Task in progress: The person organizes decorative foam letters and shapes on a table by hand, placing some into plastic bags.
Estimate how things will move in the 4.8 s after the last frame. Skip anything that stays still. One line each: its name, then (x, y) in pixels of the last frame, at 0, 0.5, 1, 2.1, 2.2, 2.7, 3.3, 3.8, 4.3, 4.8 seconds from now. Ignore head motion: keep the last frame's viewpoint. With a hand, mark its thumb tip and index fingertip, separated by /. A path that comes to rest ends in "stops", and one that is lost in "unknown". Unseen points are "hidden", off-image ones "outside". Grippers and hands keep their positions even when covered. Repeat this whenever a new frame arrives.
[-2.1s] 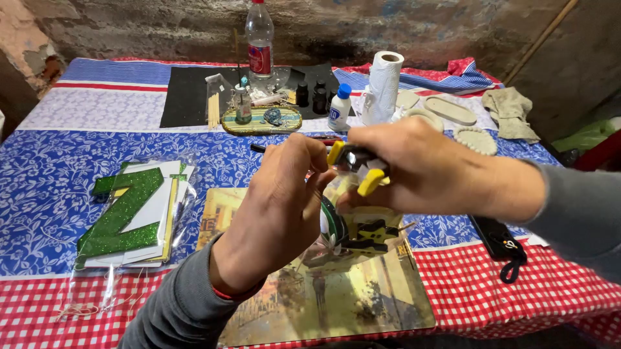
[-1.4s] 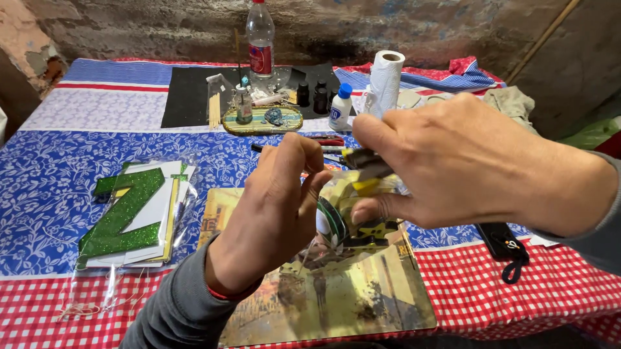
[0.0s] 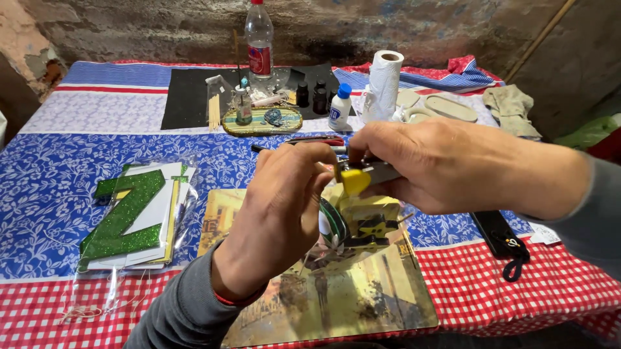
yellow and black stapler: (365, 176) (359, 148) (369, 152) (364, 176) (375, 183) (393, 176) (369, 165) (360, 181) (355, 185) hidden
left hand: (325, 178)/(330, 160) (325, 178)/(333, 169) (328, 176)/(325, 164) (331, 177)/(315, 168) (331, 177)/(314, 168) (323, 171)/(328, 163) (330, 173)/(335, 171) (328, 171)/(336, 163) stops
right hand: (370, 198)/(356, 150) (360, 167)/(357, 148) (375, 172)/(371, 144) (366, 200)/(371, 147) (365, 187)/(365, 154) (374, 193)/(378, 161) (372, 206)/(377, 138) (389, 180)/(384, 153) (382, 193)/(385, 157) (368, 177)/(370, 155)

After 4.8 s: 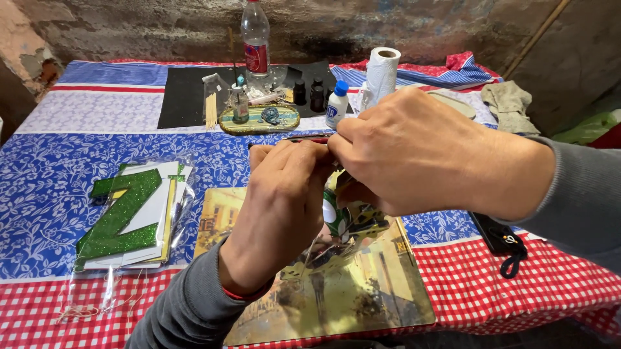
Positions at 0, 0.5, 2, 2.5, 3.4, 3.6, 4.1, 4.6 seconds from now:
yellow and black stapler: hidden hidden (419, 146) (418, 152) (353, 259) stops
clear plastic bag of yellow foam shapes and mushroom figures: (345, 223) (348, 221) (328, 205) (309, 199) (282, 187) (284, 186) (287, 191) (289, 192)
white and orange printed card: hidden hidden hidden hidden (311, 143) (308, 147) (317, 131) (324, 147)
left hand: (323, 166)/(330, 157) (340, 205)/(334, 138) (310, 151)/(308, 139) (265, 161)/(260, 148) (229, 159)/(232, 148) (231, 164)/(234, 151) (236, 169)/(238, 156) (241, 169)/(243, 157)
right hand: (364, 175)/(365, 153) (344, 170)/(359, 154) (397, 169)/(409, 155) (368, 162)/(396, 166) (338, 240)/(339, 213) (319, 173)/(323, 158) (333, 145)/(337, 141) (338, 154)/(332, 156)

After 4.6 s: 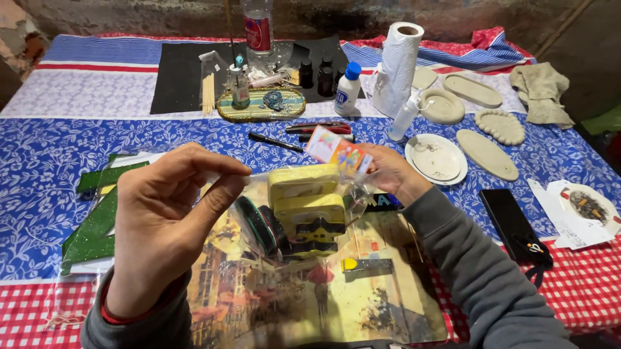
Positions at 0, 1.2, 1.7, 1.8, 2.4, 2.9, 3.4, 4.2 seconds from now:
clear plastic bag of yellow foam shapes and mushroom figures: (299, 213) (302, 220) (299, 229) (300, 231) (298, 238) (299, 230) (304, 227) (310, 234)
white and orange printed card: (340, 152) (369, 88) (286, 206) (297, 212) hidden (272, 240) (288, 254) hidden
left hand: (242, 187)/(244, 172) (249, 190)/(254, 175) (251, 180)/(247, 165) (252, 180)/(246, 168) (248, 180)/(244, 168) (249, 181)/(246, 169) (282, 187)/(279, 174) (283, 208)/(277, 196)
right hand: (352, 148)/(344, 149) (383, 103)/(384, 91) (357, 200)/(350, 163) (367, 205)/(360, 173) (370, 194)/(345, 190) (332, 179)/(334, 153) (340, 182)/(340, 144) (347, 185)/(348, 171)

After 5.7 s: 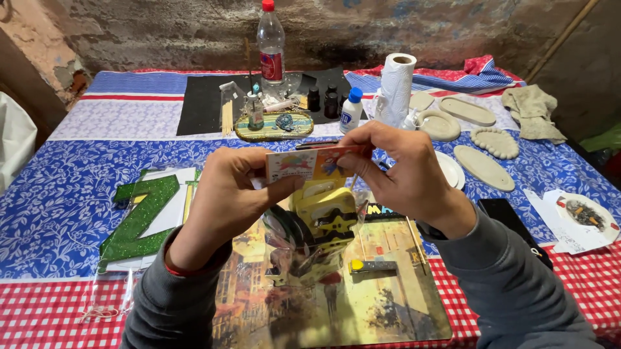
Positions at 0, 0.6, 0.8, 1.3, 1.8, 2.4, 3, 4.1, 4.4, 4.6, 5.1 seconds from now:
yellow and black stapler: (374, 269) (372, 264) (367, 267) (414, 177) (399, 185) (411, 195) (398, 179) (368, 166) (359, 171) (357, 172) (351, 169)
left hand: (299, 182)/(302, 170) (291, 174)/(298, 157) (293, 174)/(298, 158) (293, 174)/(298, 161) (293, 174)/(298, 162) (294, 175)/(301, 160) (296, 177)/(301, 165) (312, 181)/(307, 175) (312, 183)/(309, 173) stops
right hand: (343, 158)/(344, 144) (389, 314)/(386, 260) (367, 290)/(372, 248) (428, 183)/(407, 185) (400, 199)/(394, 172) (400, 211)/(396, 200) (410, 182)/(395, 175) (381, 181)/(363, 146) (387, 165)/(362, 153) (387, 164)/(361, 155) (374, 161)/(367, 157)

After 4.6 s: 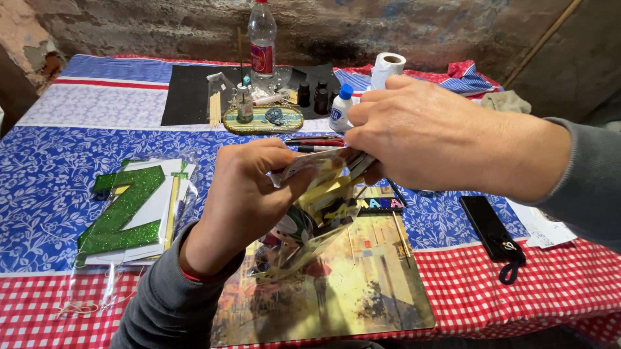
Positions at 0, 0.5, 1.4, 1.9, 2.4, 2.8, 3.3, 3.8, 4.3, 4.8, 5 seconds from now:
yellow and black stapler: (358, 165) (352, 162) (359, 169) (379, 153) (400, 137) (403, 132) (440, 87) (352, 156) (358, 161) (356, 153) (348, 129)
clear plastic bag of yellow foam shapes and mushroom figures: (310, 217) (309, 220) (314, 218) (316, 209) (321, 213) (322, 213) (317, 215) (324, 214) (328, 215) stops
white and orange printed card: (312, 164) (313, 168) (314, 171) (315, 164) (318, 166) (320, 163) (327, 163) (320, 160) (328, 165) (327, 164) (354, 167)
left hand: (312, 174)/(311, 164) (308, 177)/(309, 166) (309, 178)/(312, 165) (305, 177)/(303, 170) (311, 182)/(318, 168) (313, 180)/(320, 165) (310, 180)/(315, 165) (310, 180)/(310, 164) (299, 177)/(303, 166) (305, 173)/(308, 162) (305, 176)/(308, 166)
right hand: (386, 158)/(360, 149) (374, 155)/(367, 152) (372, 156)/(378, 147) (384, 156)/(364, 163) (386, 158)/(362, 169) (379, 162)/(370, 166) (435, 93)/(443, 54) (362, 158)/(365, 148) (375, 166)/(365, 148) (373, 172)/(354, 143) (352, 152)/(354, 109)

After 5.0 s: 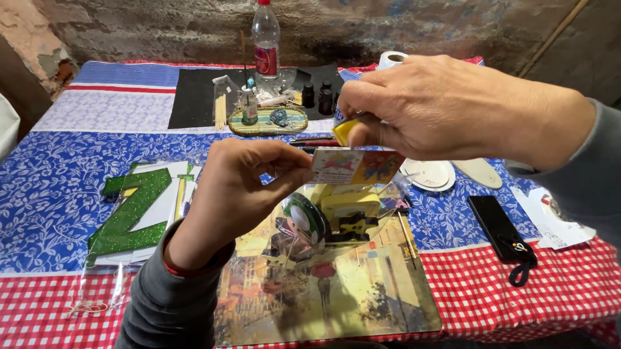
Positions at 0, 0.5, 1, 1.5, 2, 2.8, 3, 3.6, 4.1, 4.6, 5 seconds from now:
yellow and black stapler: (349, 129) (343, 141) (350, 145) (337, 150) (344, 133) (330, 158) (340, 161) hidden hidden hidden hidden
clear plastic bag of yellow foam shapes and mushroom figures: (332, 215) (331, 216) (330, 215) (331, 215) (333, 216) (332, 216) (329, 216) (322, 221) (321, 222) (325, 235) (326, 237)
white and orange printed card: (356, 167) (346, 168) (340, 167) (348, 169) (354, 168) (337, 167) (330, 163) hidden hidden hidden hidden
left hand: (307, 175)/(310, 166) (310, 173)/(311, 163) (311, 172)/(312, 162) (312, 174)/(317, 164) (311, 174)/(313, 164) (311, 171)/(314, 161) (311, 169)/(310, 161) (315, 167)/(318, 153) (315, 164)/(316, 152) (322, 173)/(319, 159) (323, 173)/(322, 152)
right hand: (353, 151)/(356, 109) (356, 163)/(375, 126) (365, 173)/(383, 130) (349, 139)/(350, 121) (374, 140)/(354, 116) (348, 177)/(347, 147) (351, 172)/(358, 145) (352, 157)/(352, 148) (345, 156)/(350, 149) (330, 163)/(335, 152) (340, 163)/(347, 153)

